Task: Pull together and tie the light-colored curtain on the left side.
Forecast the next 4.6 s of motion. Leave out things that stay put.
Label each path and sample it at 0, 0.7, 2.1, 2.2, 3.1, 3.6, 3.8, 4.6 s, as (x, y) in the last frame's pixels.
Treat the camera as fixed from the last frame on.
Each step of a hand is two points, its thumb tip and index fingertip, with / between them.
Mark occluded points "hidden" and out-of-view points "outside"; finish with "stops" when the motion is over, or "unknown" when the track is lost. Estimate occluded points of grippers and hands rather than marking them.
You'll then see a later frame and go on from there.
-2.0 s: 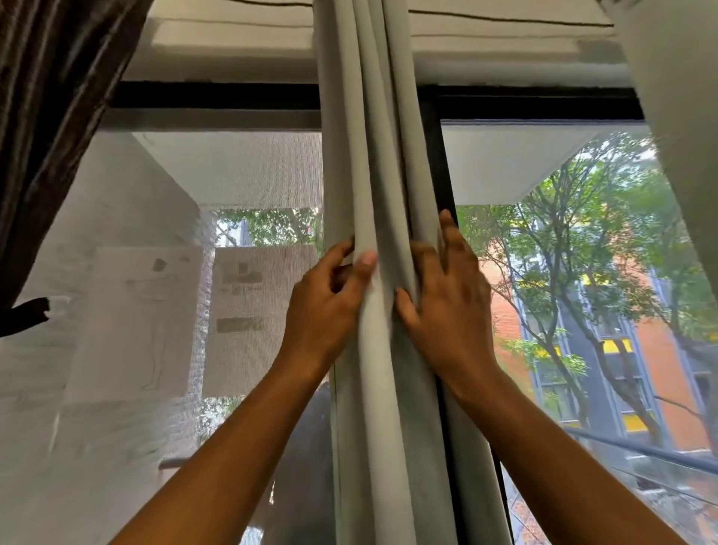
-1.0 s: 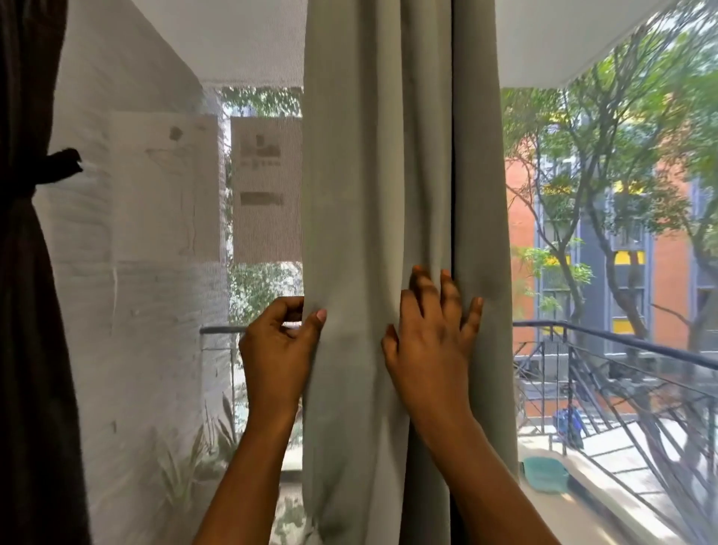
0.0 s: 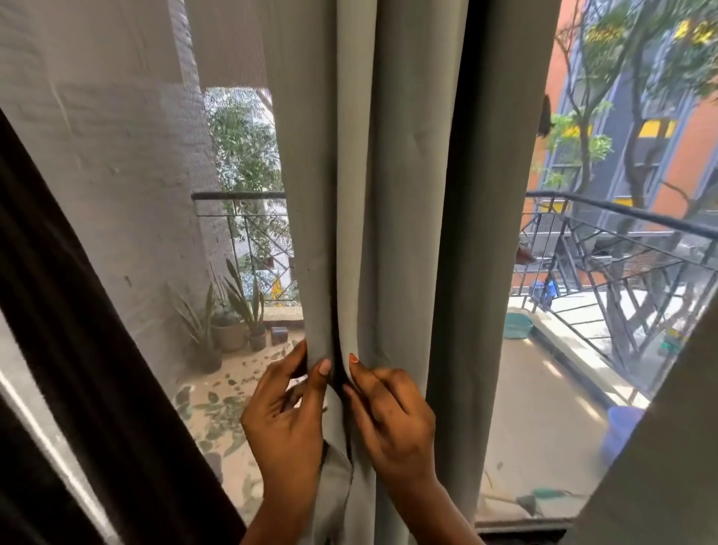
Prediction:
light grey curtain: (398, 258) (396, 283) (397, 283) (398, 282) (398, 278) (388, 285) (372, 284) (392, 289)
left hand: (323, 360)/(313, 337) (331, 362)/(328, 349) (333, 357)/(328, 346) (338, 363)/(334, 343) (340, 340)/(327, 322) (320, 333)/(312, 321) (287, 327)/(278, 316) (337, 350)/(336, 338)
right hand: (348, 384)/(358, 347) (348, 383)/(353, 365) (345, 383)/(345, 348) (352, 380)/(356, 342) (381, 344)/(388, 321) (374, 371)/(376, 357) (411, 343)/(416, 335) (345, 367)/(344, 339)

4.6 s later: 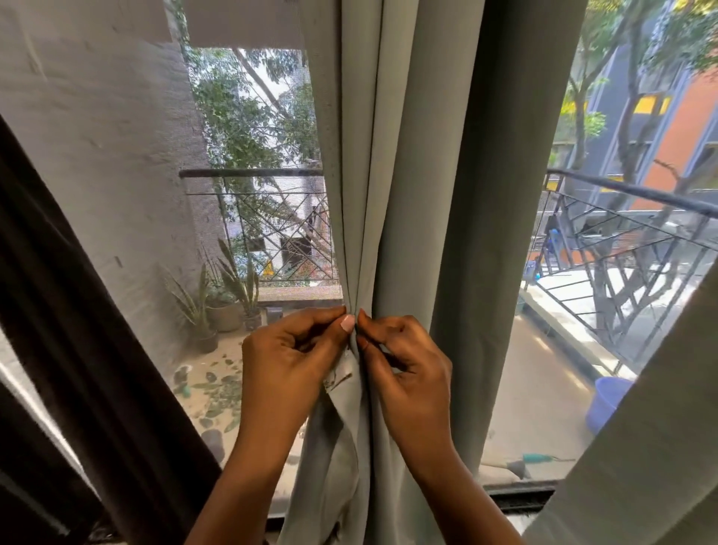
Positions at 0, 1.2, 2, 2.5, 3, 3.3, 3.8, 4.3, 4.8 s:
light grey curtain: (409, 258) (441, 269) (437, 256) (461, 240) (486, 259) (500, 275) (491, 284) (432, 282) (480, 298)
left hand: (354, 320)/(353, 308) (380, 325)/(377, 315) (380, 315)/(373, 305) (434, 324)/(423, 312) (471, 363)/(472, 346) (494, 373)/(467, 352) (477, 351)/(475, 359) (437, 362)/(438, 349) (473, 365)/(464, 364)
right hand: (362, 337)/(359, 309) (394, 341)/(394, 314) (417, 355)/(407, 323) (513, 326)/(521, 310) (493, 378)/(490, 357) (497, 386)/(490, 362) (490, 404)/(464, 354) (460, 278)/(468, 270) (508, 378)/(520, 336)

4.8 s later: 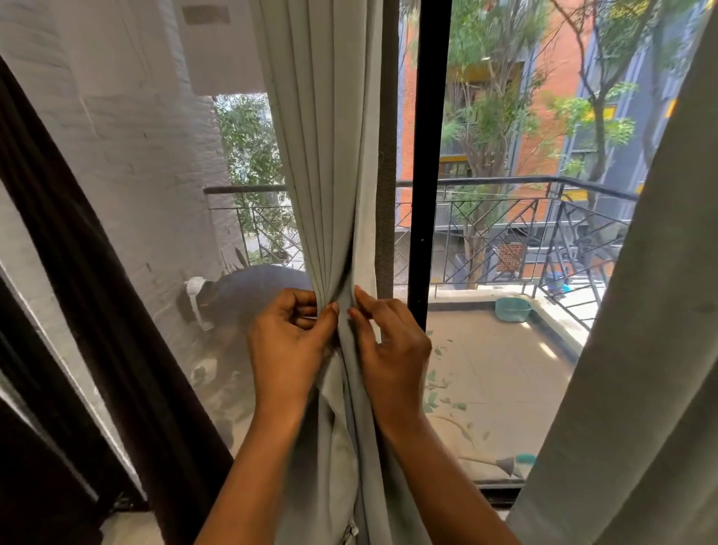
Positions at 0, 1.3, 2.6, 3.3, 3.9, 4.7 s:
light grey curtain: (337, 258) (328, 255) (355, 241) (349, 245) (325, 242) (316, 247)
left hand: (333, 302)/(327, 300) (336, 297)/(325, 302) (360, 310)/(346, 304) (323, 310)/(310, 295) (321, 307)/(311, 301) (315, 304)/(309, 302)
right hand: (356, 310)/(362, 283) (336, 328)/(328, 312) (366, 329)/(367, 329) (425, 318)/(413, 309) (342, 321)/(328, 295) (324, 321)/(318, 295)

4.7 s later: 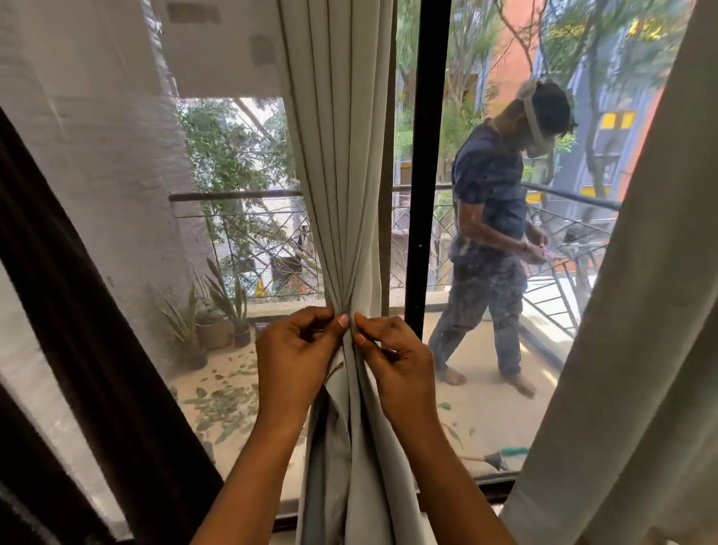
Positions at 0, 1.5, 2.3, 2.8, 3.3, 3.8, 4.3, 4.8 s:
light grey curtain: (348, 258) (322, 245) (318, 244) (321, 230) (332, 235) (326, 238) (306, 237) (329, 252)
left hand: (345, 317)/(344, 316) (325, 318)/(317, 318) (322, 311)/(312, 318) (282, 307)/(308, 305) (324, 317)/(324, 314) (311, 319)/(307, 315) (291, 316)/(285, 310) (329, 332)/(321, 325)
right hand: (358, 335)/(356, 309) (335, 328)/(331, 314) (365, 320)/(348, 308) (368, 299)/(367, 294) (361, 321)/(368, 327) (350, 321)/(373, 331) (353, 315)/(365, 306) (333, 344)/(339, 350)

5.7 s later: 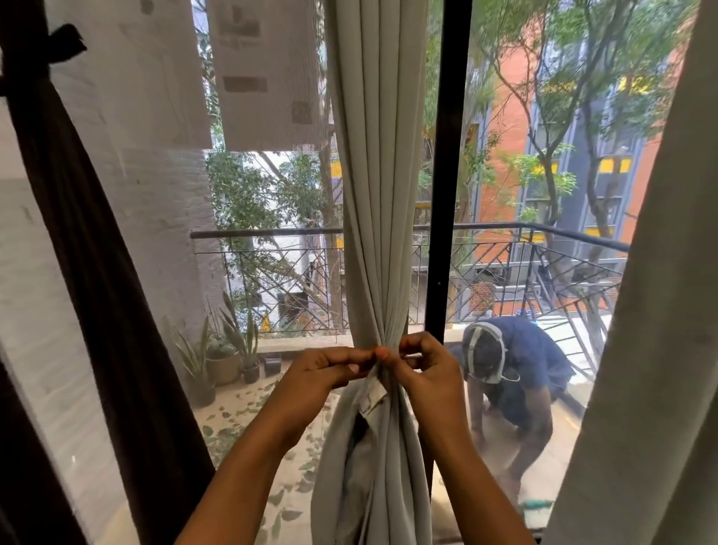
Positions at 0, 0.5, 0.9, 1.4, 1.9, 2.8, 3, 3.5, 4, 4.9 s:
light grey curtain: (378, 270) (360, 275) (363, 276) (355, 269) (354, 278) (354, 278) (354, 278) (351, 274) (365, 277) (358, 274)
light grey fabric tieback: (374, 421) (374, 421) (374, 421) (352, 377) (360, 377) (413, 409) (440, 400) (454, 371) (440, 308) (309, 378)
left hand: (356, 368)/(381, 355) (371, 334)/(349, 347) (369, 328)/(347, 340) (359, 326)/(356, 322) (358, 324)/(356, 321) (361, 327)/(354, 328) (362, 330)/(354, 330) (358, 331)/(351, 329) (375, 335)/(365, 329) (329, 300)/(329, 300)
right hand: (377, 348)/(394, 353) (376, 367)/(359, 343) (385, 373)/(361, 352) (357, 379)/(362, 356) (344, 375)/(350, 355) (384, 373)/(385, 379) (419, 381)/(426, 387) (460, 361)/(468, 365) (418, 328)/(415, 316) (347, 359)/(350, 341)

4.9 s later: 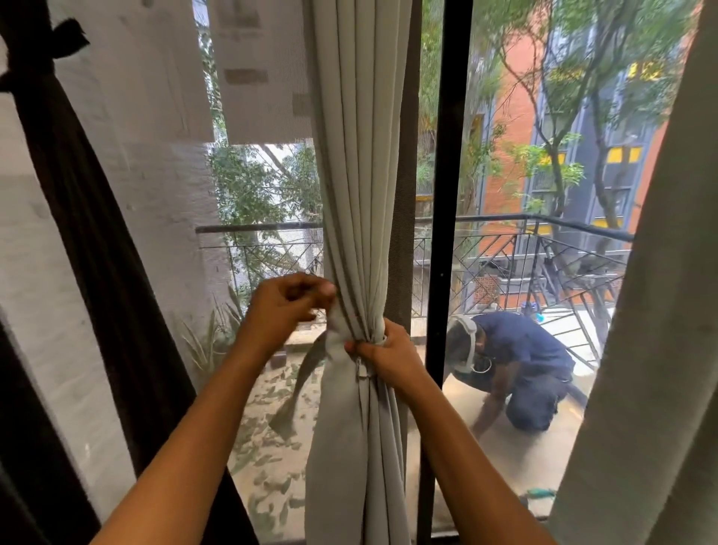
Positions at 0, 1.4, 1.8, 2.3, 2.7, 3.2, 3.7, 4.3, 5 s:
light grey curtain: (359, 264) (380, 263) (385, 261) (379, 253) (379, 263) (384, 264) (361, 267) stops
light grey fabric tieback: (311, 365) (380, 368) (420, 337) (422, 307) (426, 302) (392, 312) (385, 341) (371, 326) (374, 323)
left hand: (330, 289)/(330, 290) (366, 321)/(371, 331) (379, 314)/(385, 321) (422, 347)/(368, 327) (385, 362)/(380, 342) (385, 365)/(396, 347) (372, 374)/(375, 355) (349, 376)/(352, 350) (377, 336)/(343, 312)
right hand: (348, 348)/(351, 331) (379, 402)/(374, 351) (419, 346)/(435, 330) (447, 295)/(439, 289) (458, 282)/(458, 286) (427, 285)/(427, 283) (404, 320)/(385, 304) (385, 324)/(389, 328) (390, 304)/(373, 314)

